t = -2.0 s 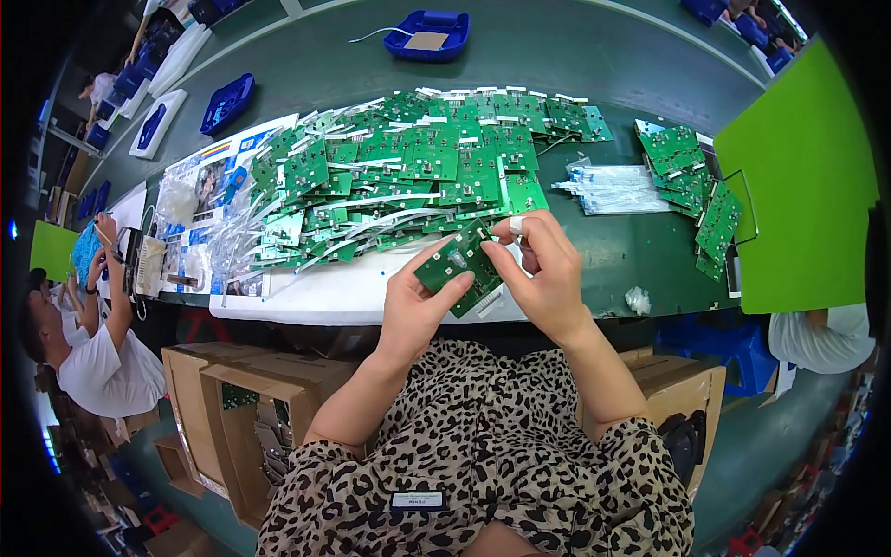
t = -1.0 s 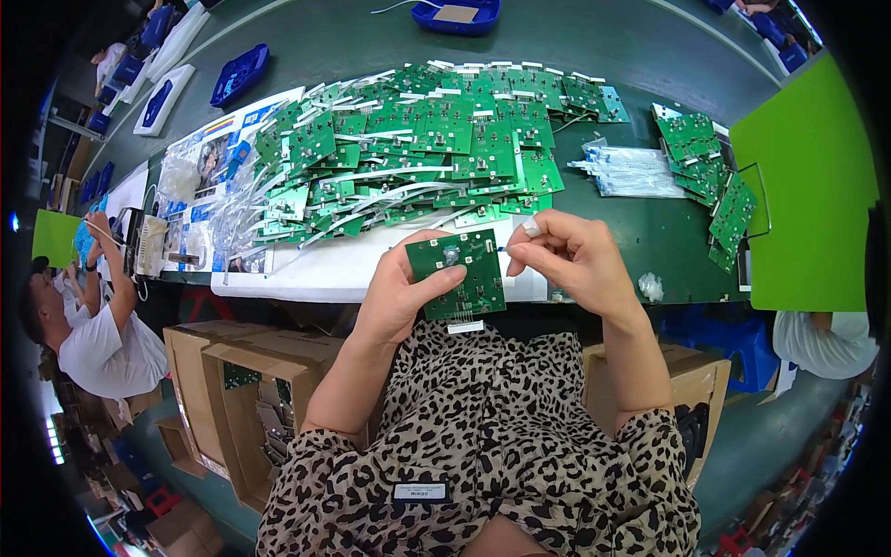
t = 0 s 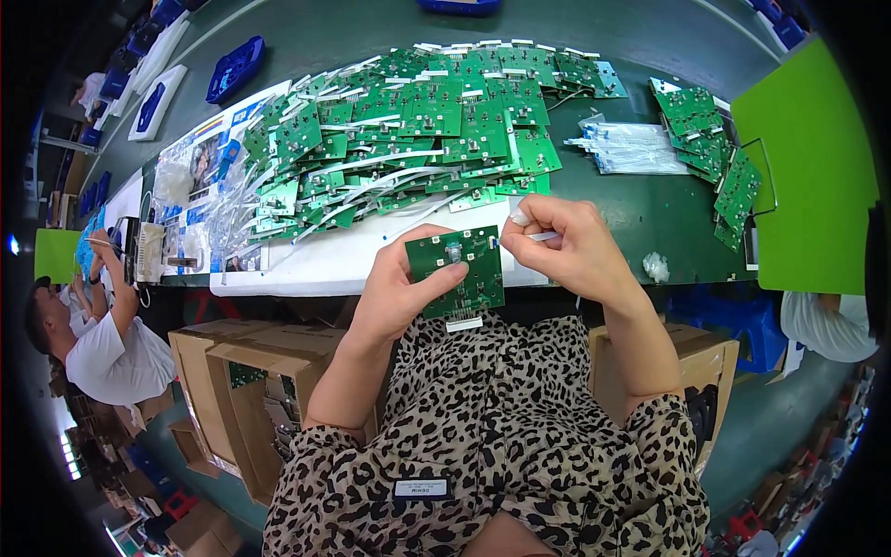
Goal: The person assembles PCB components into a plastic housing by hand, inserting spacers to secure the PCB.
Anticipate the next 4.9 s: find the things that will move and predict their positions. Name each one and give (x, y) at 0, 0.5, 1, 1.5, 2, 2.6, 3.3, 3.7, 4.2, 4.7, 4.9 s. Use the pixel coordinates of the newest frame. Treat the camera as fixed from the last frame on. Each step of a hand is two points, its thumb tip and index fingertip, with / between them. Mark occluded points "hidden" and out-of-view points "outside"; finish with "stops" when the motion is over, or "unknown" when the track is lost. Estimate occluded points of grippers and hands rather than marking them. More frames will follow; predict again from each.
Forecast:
green circuit board with brown back: (455, 273) (456, 278) (441, 274) (484, 238) (460, 272) (452, 266) (585, 138) (524, 155) (508, 165) (491, 170) (483, 169)
white ribbon cable: (551, 237) (546, 239) (525, 228) (514, 289) hidden hidden (626, 265) (548, 292) (569, 296) (534, 290) (544, 280)
blue plastic housing: (235, 70) (235, 70) (235, 70) (235, 70) (235, 70) outside (476, 132) (513, 183) (500, 195) (486, 204) (478, 202)
left hand: (463, 270)/(460, 242) (466, 272)/(463, 248) (444, 262)/(445, 238) (297, 173)/(326, 174) (251, 83)/(263, 86) (238, 70)/(239, 71) (416, 176)/(409, 122) (464, 233)/(451, 171) (482, 187)/(456, 146) (467, 197)/(435, 156) (457, 189)/(436, 156)
right hand: (509, 239)/(517, 239) (501, 249)/(511, 253) (510, 232)/(497, 203) (508, 245)/(510, 243) (485, 270)/(492, 267) (477, 270)/(486, 264) (616, 159)/(610, 148) (563, 170)/(568, 178) (542, 180)/(560, 180) (514, 180)/(541, 183) (507, 177)/(537, 177)

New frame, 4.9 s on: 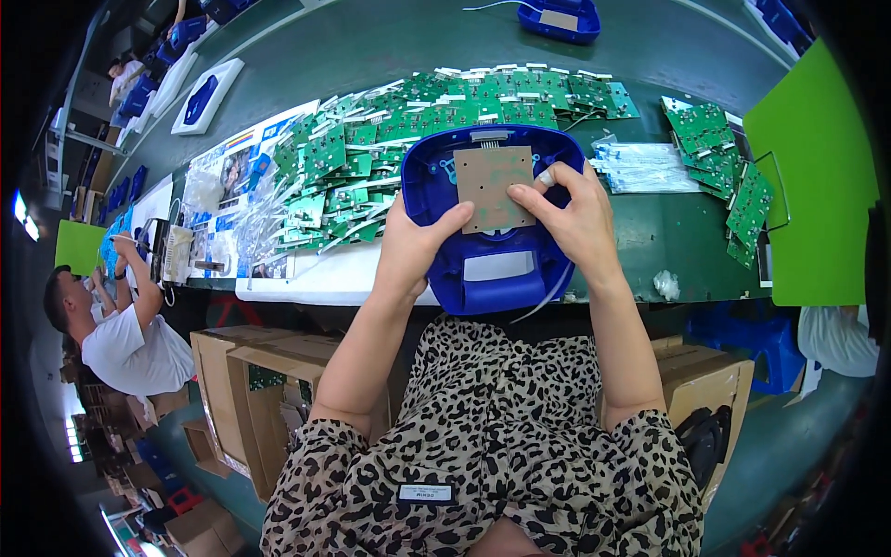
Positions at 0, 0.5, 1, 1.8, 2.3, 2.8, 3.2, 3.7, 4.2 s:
green circuit board with brown back: (494, 188) (476, 190) (473, 189) (459, 176) (489, 190) (505, 198) (504, 195) (407, 62) (366, 46)
white ribbon cable: (551, 294) (539, 327) hidden hidden (568, 241) (520, 143) (487, 87) (455, 41) (340, 49)
blue plastic housing: (493, 220) (466, 226) (462, 229) (448, 215) (486, 215) (505, 223) (505, 221) (424, 69) (369, 37)
left hand: (469, 207)/(451, 176) (405, 168)/(435, 170) (415, 151)/(439, 163) (389, 157)/(416, 149) (415, 165)/(439, 150) (477, 228)/(457, 180) (467, 208)/(451, 168) (359, 53)/(372, 70) (365, 40)/(367, 41)
right hand: (516, 195)/(546, 196) (520, 241)/(481, 208) (509, 227)/(491, 202) (514, 221)/(473, 198) (546, 204)/(553, 160) (534, 220)/(578, 145) (538, 216)/(578, 134) (603, 215)/(623, 183) (509, 289)/(516, 278)

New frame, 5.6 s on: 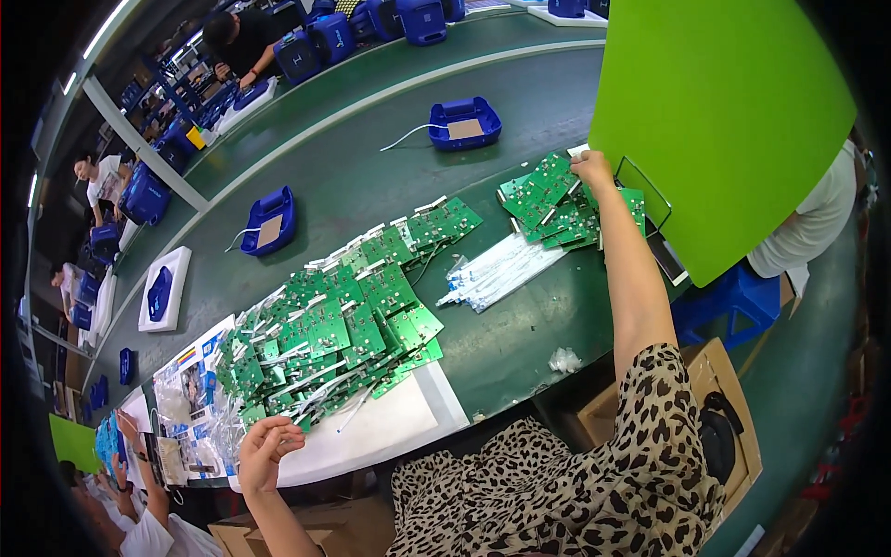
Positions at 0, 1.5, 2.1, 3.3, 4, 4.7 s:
green circuit board with brown back: hidden (342, 436) (340, 420) (331, 403) (367, 419) (359, 429)
green circuit board with brown back: hidden (365, 388) (349, 378) (365, 365) (413, 402) (437, 403)
left hand: (277, 429)/(285, 421) (350, 435)/(348, 414) (344, 421)/(336, 398) (343, 405)/(336, 389) (374, 413)/(373, 396) (359, 435)/(360, 411)
right hand: (570, 170)/(574, 163) (400, 368)/(401, 358) (383, 478)/(388, 471) (591, 349)/(587, 355) (595, 331)/(596, 330) (442, 401)/(436, 374)

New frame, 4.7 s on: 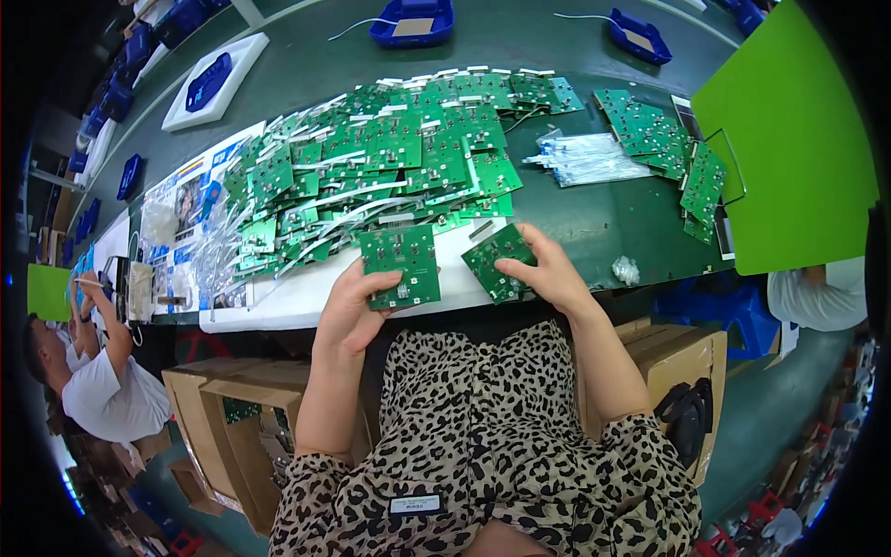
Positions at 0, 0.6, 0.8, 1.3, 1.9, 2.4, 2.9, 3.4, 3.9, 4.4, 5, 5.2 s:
green circuit board with brown back: (400, 267) (389, 271) (389, 278) (381, 272) (406, 275) (431, 294) (439, 301) (438, 326) (438, 332) (433, 337) (453, 259) (551, 185)
white ribbon cable: hidden hidden hidden hidden (629, 170) (580, 208) (516, 256) (496, 272) (476, 275) (508, 308) (515, 317) (562, 297)
left hand: (400, 273)/(405, 246) (375, 275)/(364, 259) (375, 276)/(362, 259) (366, 270)/(360, 251) (384, 266)/(379, 272) (424, 278)/(426, 288) (422, 283)/(434, 275) (432, 303)/(440, 300) (432, 307)/(441, 303) (428, 296)/(442, 303) (426, 246)/(449, 271) (298, 98)/(312, 102)
right hand: (501, 264)/(499, 233) (560, 172)/(562, 168) (556, 174)/(558, 170) (548, 164)/(550, 163) (566, 148)/(562, 144) (434, 262)/(435, 252) (472, 254)/(465, 244) (459, 284)/(462, 276) (455, 290)/(462, 284) (443, 294)/(451, 295) (483, 257)/(485, 239) (572, 181)/(566, 179)

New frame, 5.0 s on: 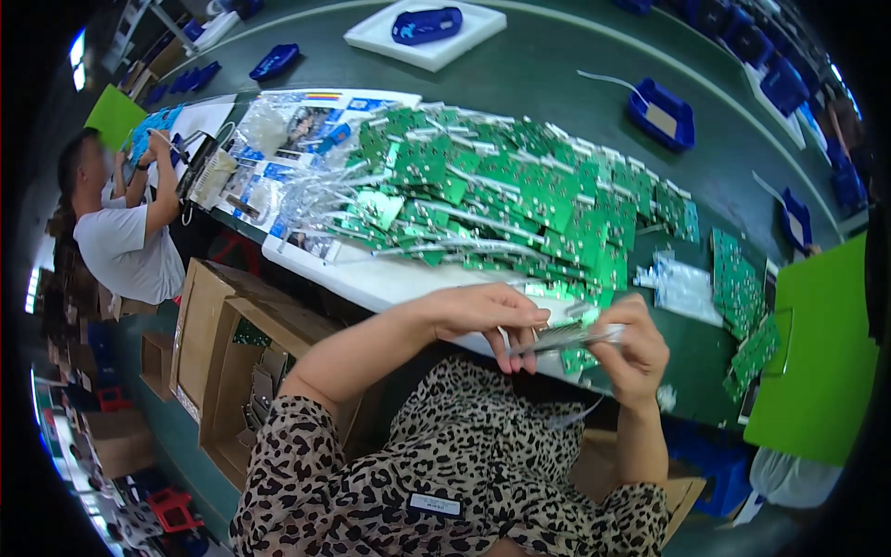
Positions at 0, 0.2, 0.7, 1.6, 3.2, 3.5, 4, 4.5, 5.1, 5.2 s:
blue plastic housing: (426, 25) (426, 25) (436, 27) (587, 83) (612, 322) (606, 323) (586, 317) (589, 304) (546, 41) (510, 25)
green circuit board with brown back: (560, 338) (652, 304) (696, 360) (706, 274) (612, 290) (607, 292) (592, 287) (591, 275) (528, 36) (494, 25)
white ribbon cable: (588, 409) (616, 402) (638, 397) (679, 386) (608, 385) (608, 384) (583, 400) (590, 395) (564, 14) outside
left hand: (544, 316)/(544, 342) (479, 108)/(486, 117) (424, 29)/(424, 45) (512, 106)/(518, 93) (573, 292)/(563, 246) (570, 284)/(560, 252) (552, 275)/(546, 244) (539, 218)/(533, 228) (485, 38)/(494, 57) (482, 31)/(487, 43)
right hand: (586, 349)/(596, 338) (669, 314)/(665, 308) (698, 361)/(690, 358) (709, 285)/(704, 266) (618, 298)/(633, 305) (616, 298)/(633, 302) (603, 292)/(619, 291) (607, 288)/(621, 286) (698, 346)/(701, 336) (683, 370)/(684, 363)

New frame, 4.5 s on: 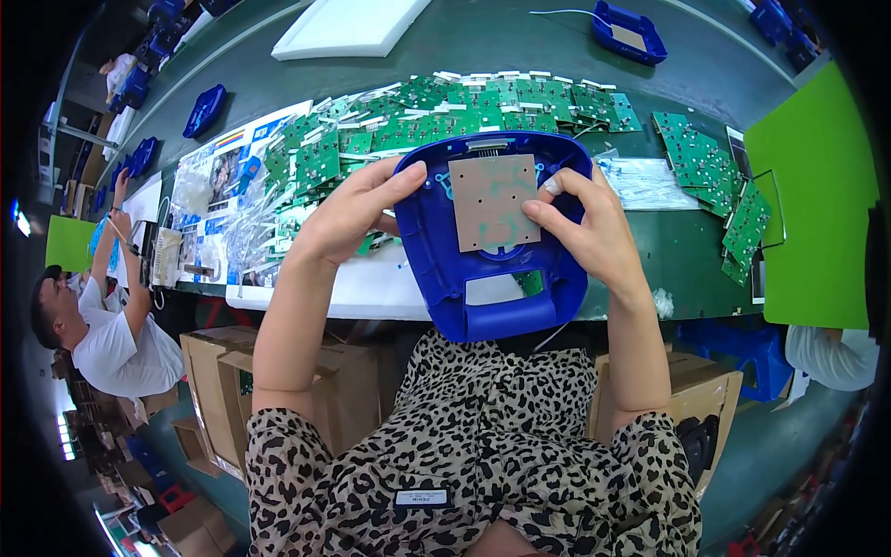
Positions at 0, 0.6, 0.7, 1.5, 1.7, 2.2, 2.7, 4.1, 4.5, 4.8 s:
blue plastic housing: (494, 234) outside outside (387, 12) (387, 12) (387, 12) (387, 12) (387, 12) (387, 12) hidden
green circuit board with brown back: (494, 202) outside (353, 3) (382, 13) (382, 13) (382, 13) (382, 13) (382, 13) hidden hidden
green circuit board with brown back: (529, 283) (529, 283) (529, 283) (529, 283) (551, 284) (541, 286) (486, 257) (471, 290) (470, 300) hidden
white ribbon cable: (557, 331) outside outside hidden hidden hidden hidden hidden hidden hidden
white ribbon cable: hidden hidden hidden hidden hidden hidden (647, 189) (583, 276) (569, 330) (576, 334)
left hand: (422, 165)/(434, 177) (345, 19)/(364, 31) (347, 14)/(359, 21) (512, 183)/(530, 165) (534, 307)/(570, 273) (532, 293)/(539, 269) (491, 245)/(492, 233) (473, 285)/(468, 253) (475, 295)/(472, 265) unknown
right hand: (535, 209)/(554, 200) (675, 238)/(674, 226) (668, 270)/(667, 262) (645, 252)/(650, 245) (634, 232)/(637, 224) (593, 192)/(597, 186) (601, 189)/(604, 187) (542, 265)/(540, 266) (524, 272)/(534, 277) (525, 277)/(533, 279)

